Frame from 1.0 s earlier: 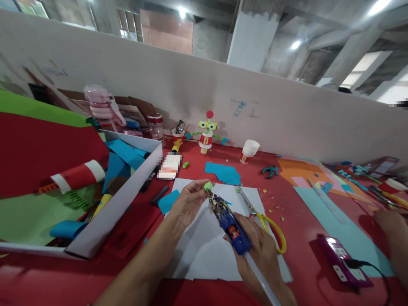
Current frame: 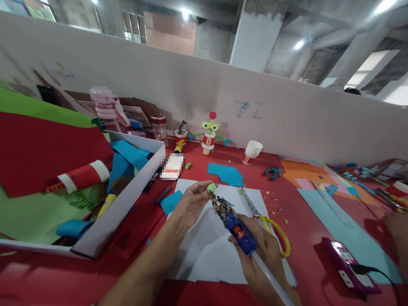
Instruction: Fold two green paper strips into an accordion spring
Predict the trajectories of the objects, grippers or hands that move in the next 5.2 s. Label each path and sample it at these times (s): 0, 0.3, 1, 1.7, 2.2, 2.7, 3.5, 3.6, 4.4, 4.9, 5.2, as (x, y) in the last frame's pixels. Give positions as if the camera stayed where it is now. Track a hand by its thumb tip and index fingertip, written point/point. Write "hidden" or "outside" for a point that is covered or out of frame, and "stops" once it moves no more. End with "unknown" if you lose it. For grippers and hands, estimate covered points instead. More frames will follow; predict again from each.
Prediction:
blue hot glue gun: (235, 227) (235, 226) (245, 230) (232, 231) (234, 233) (235, 233) (283, 198) (282, 201) (286, 208) stops
folded green paper piece: (211, 188) (212, 188) (212, 187) (211, 189) (212, 188) (212, 189) (216, 192) (214, 193) (204, 194) hidden hidden
left hand: (213, 193)/(211, 183) (213, 192)/(211, 183) (212, 192)/(211, 182) (213, 192)/(211, 183) (214, 193)/(212, 184) (213, 193)/(211, 183) (217, 194)/(215, 182) (214, 196)/(213, 183) (201, 194)/(207, 192) (199, 198)/(209, 199) (198, 202)/(209, 201)
right hand: (237, 236)/(238, 217) (238, 234)/(236, 215) (243, 235)/(244, 216) (235, 239)/(235, 218) (238, 240)/(236, 219) (238, 241)/(237, 219) (281, 200)/(284, 211) (285, 204)/(288, 215) (223, 205)/(218, 205) (222, 206)/(216, 205) (214, 209)/(208, 197)

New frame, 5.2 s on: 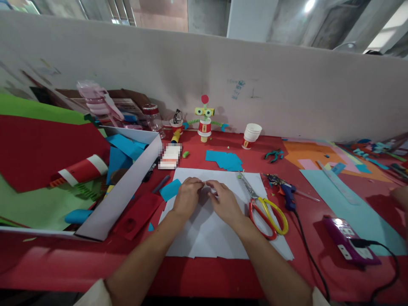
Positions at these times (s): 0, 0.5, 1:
left hand: (195, 188)/(207, 187) (195, 187)/(205, 187) (193, 184)/(201, 174)
right hand: (211, 193)/(205, 183) (207, 187)/(199, 181) (203, 181)/(201, 183)

